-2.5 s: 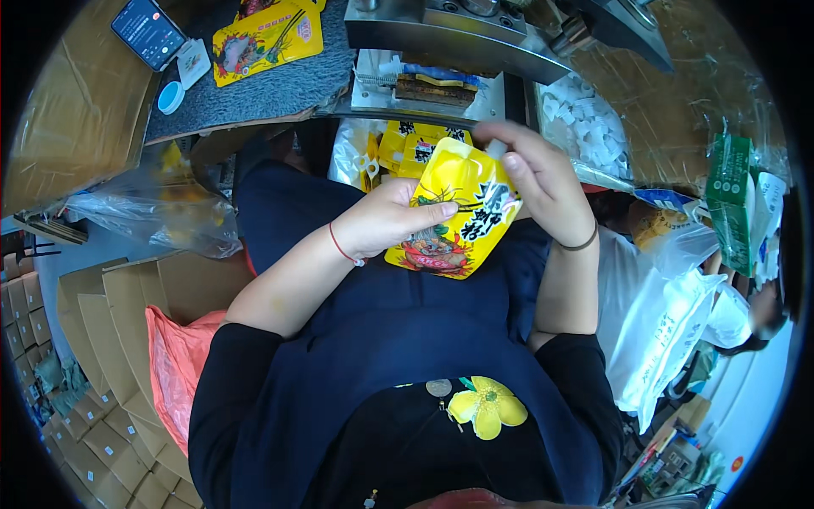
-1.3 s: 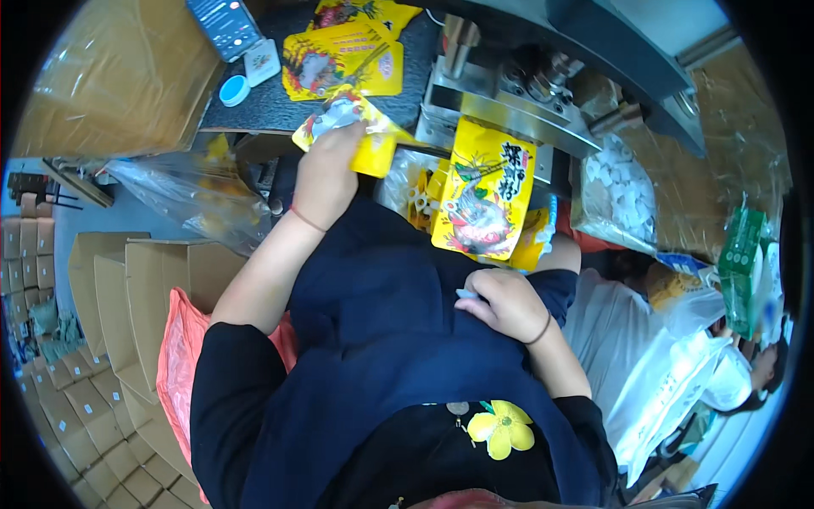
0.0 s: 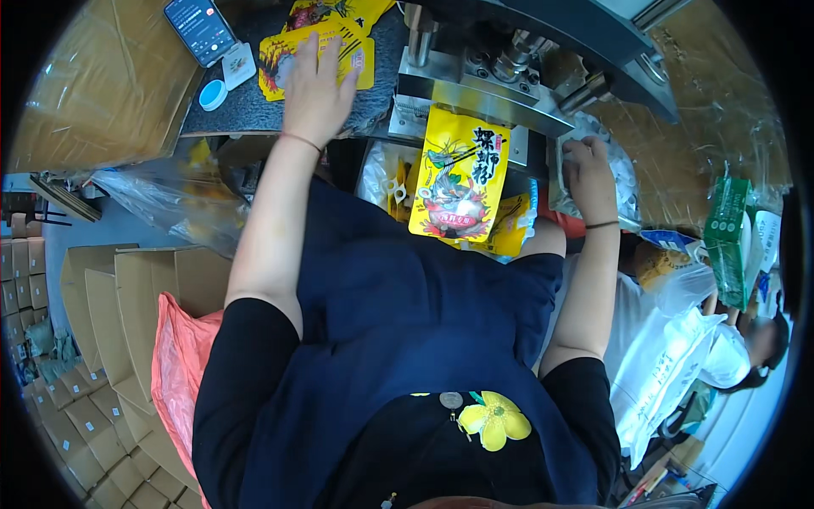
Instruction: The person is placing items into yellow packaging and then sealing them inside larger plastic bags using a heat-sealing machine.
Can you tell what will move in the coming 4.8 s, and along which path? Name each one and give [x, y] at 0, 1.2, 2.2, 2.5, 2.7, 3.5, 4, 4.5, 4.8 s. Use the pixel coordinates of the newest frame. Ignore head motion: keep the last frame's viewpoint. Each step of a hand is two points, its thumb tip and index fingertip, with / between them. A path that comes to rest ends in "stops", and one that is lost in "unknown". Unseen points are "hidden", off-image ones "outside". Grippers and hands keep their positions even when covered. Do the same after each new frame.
yellow printed pouch: [315, 64] [488, 242] [463, 176] hidden hidden hidden hidden hidden hidden
yellow printed pouch: hidden [319, 61] [381, 141] [466, 211] [481, 233] [462, 175] hidden hidden hidden
yellow printed pouch: hidden hidden [315, 56] [315, 56] [315, 56] [335, 88] [452, 199] [467, 199] [461, 174]
white plastic spout: hidden hidden [492, 195] [488, 156] [521, 178] hidden hidden hidden hidden
white plastic spout: hidden hidden hidden hidden hidden [592, 172] [480, 146] hidden hidden
left hand: [362, 85]/[341, 59] [478, 242]/[488, 239] [358, 164]/[358, 154] [448, 209]/[450, 210] [472, 235]/[482, 233] [353, 131]/[351, 95] [431, 192]/[434, 186] [464, 195]/[473, 182] [412, 112]/[403, 98]
right hand: [570, 163]/[570, 145] [539, 177]/[541, 164] [508, 190]/[502, 183] [502, 155]/[499, 149] [530, 173]/[523, 165] [591, 171]/[596, 158] [489, 155]/[493, 145] [574, 171]/[579, 161] [567, 170]/[573, 155]

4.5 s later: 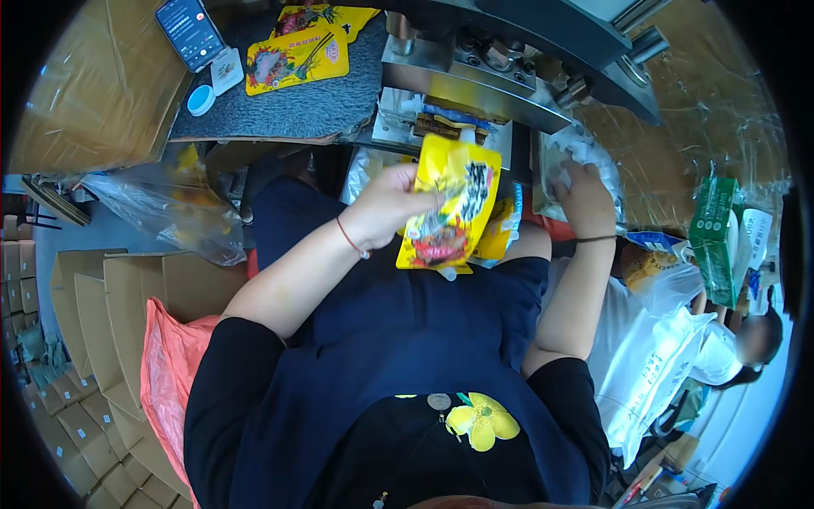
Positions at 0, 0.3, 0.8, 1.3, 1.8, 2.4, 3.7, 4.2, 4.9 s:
yellow printed pouch: [449, 204] [442, 179] [442, 179] hidden hidden hidden hidden hidden hidden
yellow printed pouch: [296, 60] [296, 60] [323, 130] [452, 241] [443, 179] [444, 179] hidden hidden hidden
yellow printed pouch: hidden hidden [295, 60] [295, 60] [295, 60] [355, 146] [445, 182] hidden hidden
yellow printed pouch: hidden hidden hidden hidden hidden [294, 58] [297, 84] [435, 198] [445, 181]
white plastic spout: hidden hidden [548, 175] [491, 184] hidden hidden hidden hidden hidden
white plastic spout: hidden hidden hidden hidden hidden hidden [579, 186] [497, 162] hidden
left hand: [445, 200]/[455, 187] [394, 118]/[385, 104] [317, 154]/[323, 133] [449, 226]/[454, 230] [424, 149]/[420, 139] [337, 170]/[342, 158] [333, 132]/[319, 90] [408, 202]/[410, 192] [440, 183]/[452, 165]
right hand: [558, 173]/[562, 163] [551, 173]/[557, 157] [540, 183]/[544, 164] [490, 177]/[485, 176] [556, 174]/[560, 164] [517, 185]/[521, 177] [576, 200]/[577, 177] [481, 183]/[490, 161] [553, 174]/[553, 154]

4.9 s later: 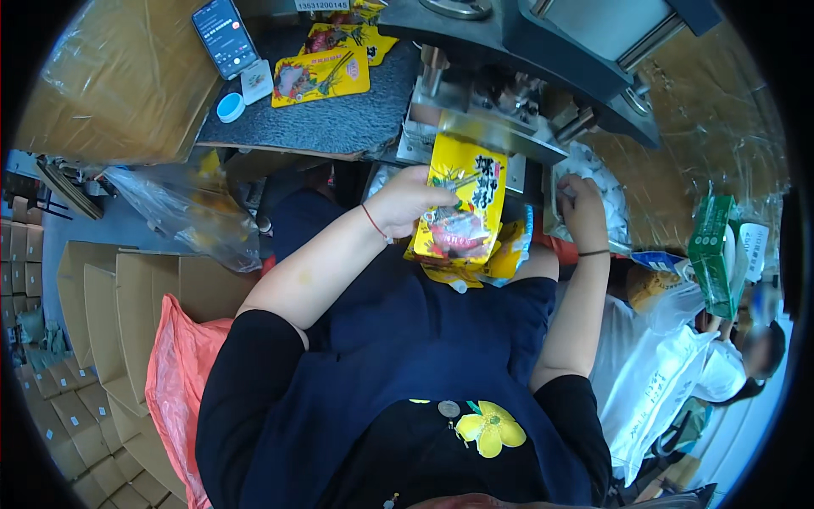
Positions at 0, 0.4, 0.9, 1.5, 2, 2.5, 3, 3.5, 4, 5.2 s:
yellow printed pouch: [320, 76] [322, 95] [454, 219] [461, 197] [470, 272] [470, 272] [470, 272] [470, 272] [470, 272] hidden
yellow printed pouch: hidden [319, 71] [319, 71] [319, 71] [351, 128] [467, 227] [482, 257] [462, 199] [462, 199] hidden
yellow printed pouch: hidden hidden hidden hidden [319, 77] [319, 77] [319, 77] [319, 77] [395, 171] [460, 197]
white plastic spout: hidden [577, 190] [496, 175] hidden hidden hidden hidden hidden hidden hidden
white plastic spout: hidden hidden hidden hidden [585, 196] [499, 177] [517, 203] hidden hidden hidden
left hand: [458, 202]/[470, 185] [343, 123]/[339, 91] [434, 220]/[428, 216] [458, 197]/[469, 187] [350, 157]/[354, 127] [446, 230]/[450, 230] [471, 260]/[482, 253] [373, 103]/[360, 75] [372, 189]/[377, 179] [349, 107]/[336, 75]
right hand: [563, 197]/[563, 177] [576, 193]/[581, 183] [499, 181]/[497, 176] [567, 190]/[570, 177] [584, 200]/[587, 190] [517, 177]/[513, 178] [553, 194]/[558, 172] [569, 191]/[570, 175] [519, 188]/[517, 185] [571, 186]/[575, 180]

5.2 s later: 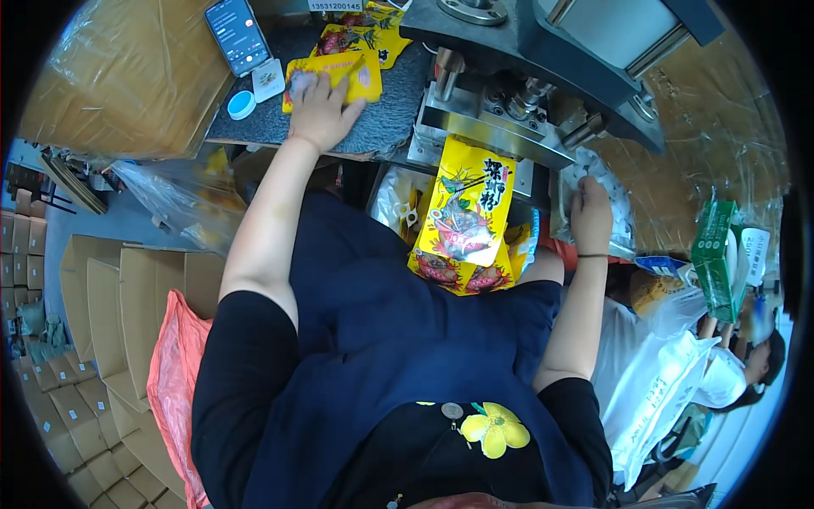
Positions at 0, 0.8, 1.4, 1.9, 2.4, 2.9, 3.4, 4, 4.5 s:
yellow printed pouch: [333, 81] [486, 249] [488, 258] [470, 201] [470, 201] [471, 223] hidden hidden hidden
yellow printed pouch: hidden [336, 79] [336, 79] [336, 79] [389, 160] [347, 100] stops
white plastic spout: hidden hidden hidden [545, 221] [518, 216] hidden hidden hidden hidden
clear plastic bag of yellow pouches: [445, 242] [445, 242] [445, 242] [445, 242] [445, 242] [445, 242] [453, 227] [454, 225] [475, 237]
left hand: [362, 109]/[350, 76] [464, 244]/[466, 244] [477, 268]/[488, 260] [385, 98]/[363, 74] [355, 170]/[358, 156] [355, 147]/[350, 126] [376, 197]/[374, 205] [461, 216]/[455, 217] [445, 247]/[438, 248]
right hand: [578, 193]/[582, 187] [532, 212]/[527, 201] [574, 206]/[569, 186] [550, 222]/[545, 210] [529, 214]/[526, 209] [464, 271]/[460, 250] [445, 233]/[454, 224] [518, 234]/[506, 230] [537, 227]/[532, 229]

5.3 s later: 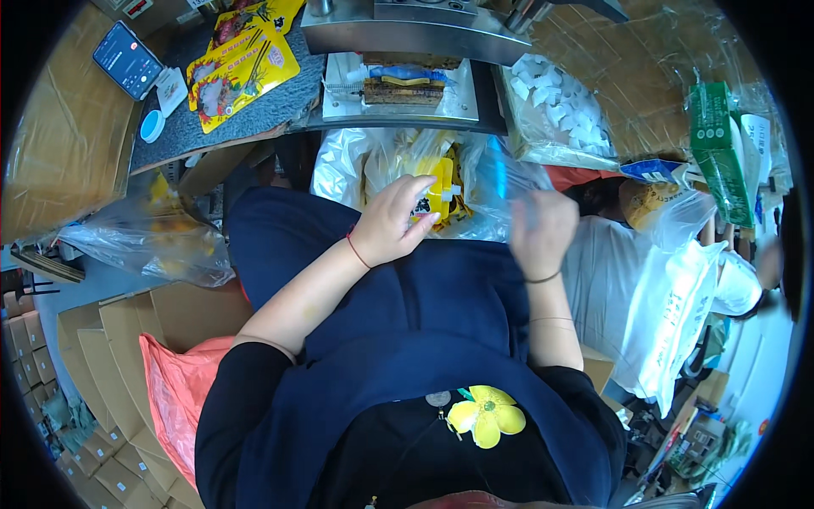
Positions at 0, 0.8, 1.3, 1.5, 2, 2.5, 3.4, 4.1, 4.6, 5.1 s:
clear plastic bag of yellow pouches: [426, 185] [402, 165] [400, 177] [391, 179] [405, 180] [403, 181] [411, 177] [577, 371] [644, 459] [546, 410]
clear plastic bag: [515, 191] [515, 191] [515, 191] [515, 191] [515, 191] [515, 191] [515, 191] [515, 191] [484, 189] [469, 189]
left hand: [434, 221]/[428, 178] [428, 207]/[411, 159] [421, 215]/[424, 199] [413, 199]/[411, 187] [422, 209]/[417, 214] [423, 202]/[427, 199] [413, 228]/[406, 227] [324, 195]/[369, 178] [462, 271]/[472, 251] [460, 274]/[452, 260]
right hand: [513, 201]/[532, 185] [415, 185]/[418, 184] [441, 210]/[434, 197] [426, 195]/[418, 208] [446, 177]/[450, 184] [429, 207]/[429, 201] [426, 200]/[432, 200] [672, 235]/[636, 221] outside [576, 354]/[588, 349]

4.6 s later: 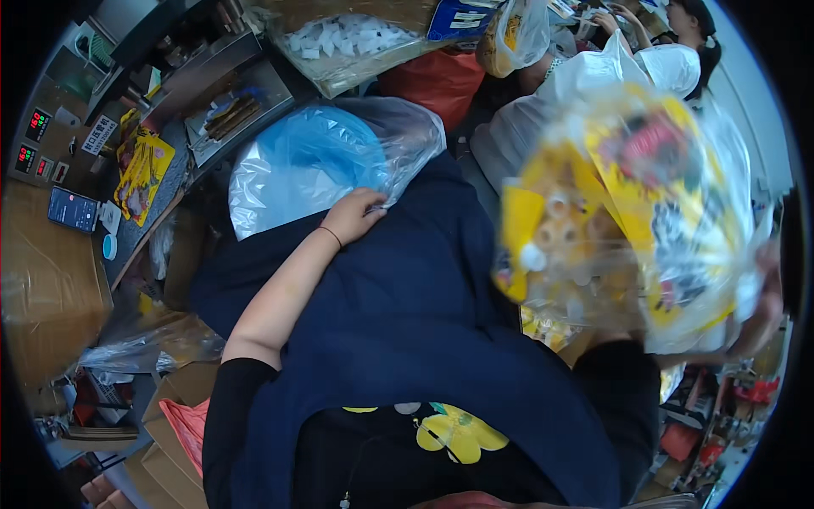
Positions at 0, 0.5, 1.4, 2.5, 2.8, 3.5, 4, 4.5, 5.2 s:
yellow printed pouch: [145, 178] [145, 178] [145, 178] [145, 178] [145, 178] [145, 178] [145, 185] [148, 130] [133, 143]
yellow printed pouch: [125, 187] [125, 187] [125, 187] [125, 187] [125, 187] [125, 187] [125, 187] [135, 133] hidden
clear plastic bag of yellow pouches: [630, 216] [552, 287] hidden hidden hidden hidden hidden hidden hidden
clear plastic bag: [375, 150] [356, 158] [329, 194] [316, 190] [320, 190] [316, 181] [271, 186] stops
blue plastic basin: [309, 176] [309, 176] [309, 176] [314, 191] [317, 191] [315, 183] [271, 187] stops
left hand: [378, 217]/[378, 198] [370, 219]/[358, 213] [293, 202]/[291, 206] [258, 262]/[250, 257] [294, 268]/[293, 248] [303, 265]/[291, 260] [154, 206]/[129, 206] [143, 151]/[118, 154] [174, 179]/[160, 157]
right hand: [732, 336]/[747, 287] [538, 215]/[549, 203] [343, 158]/[338, 160] [382, 169]/[383, 162] [392, 199]/[381, 182] [388, 194]/[385, 179] [396, 190]/[395, 186] [395, 185]/[400, 181] [402, 187]/[403, 182]

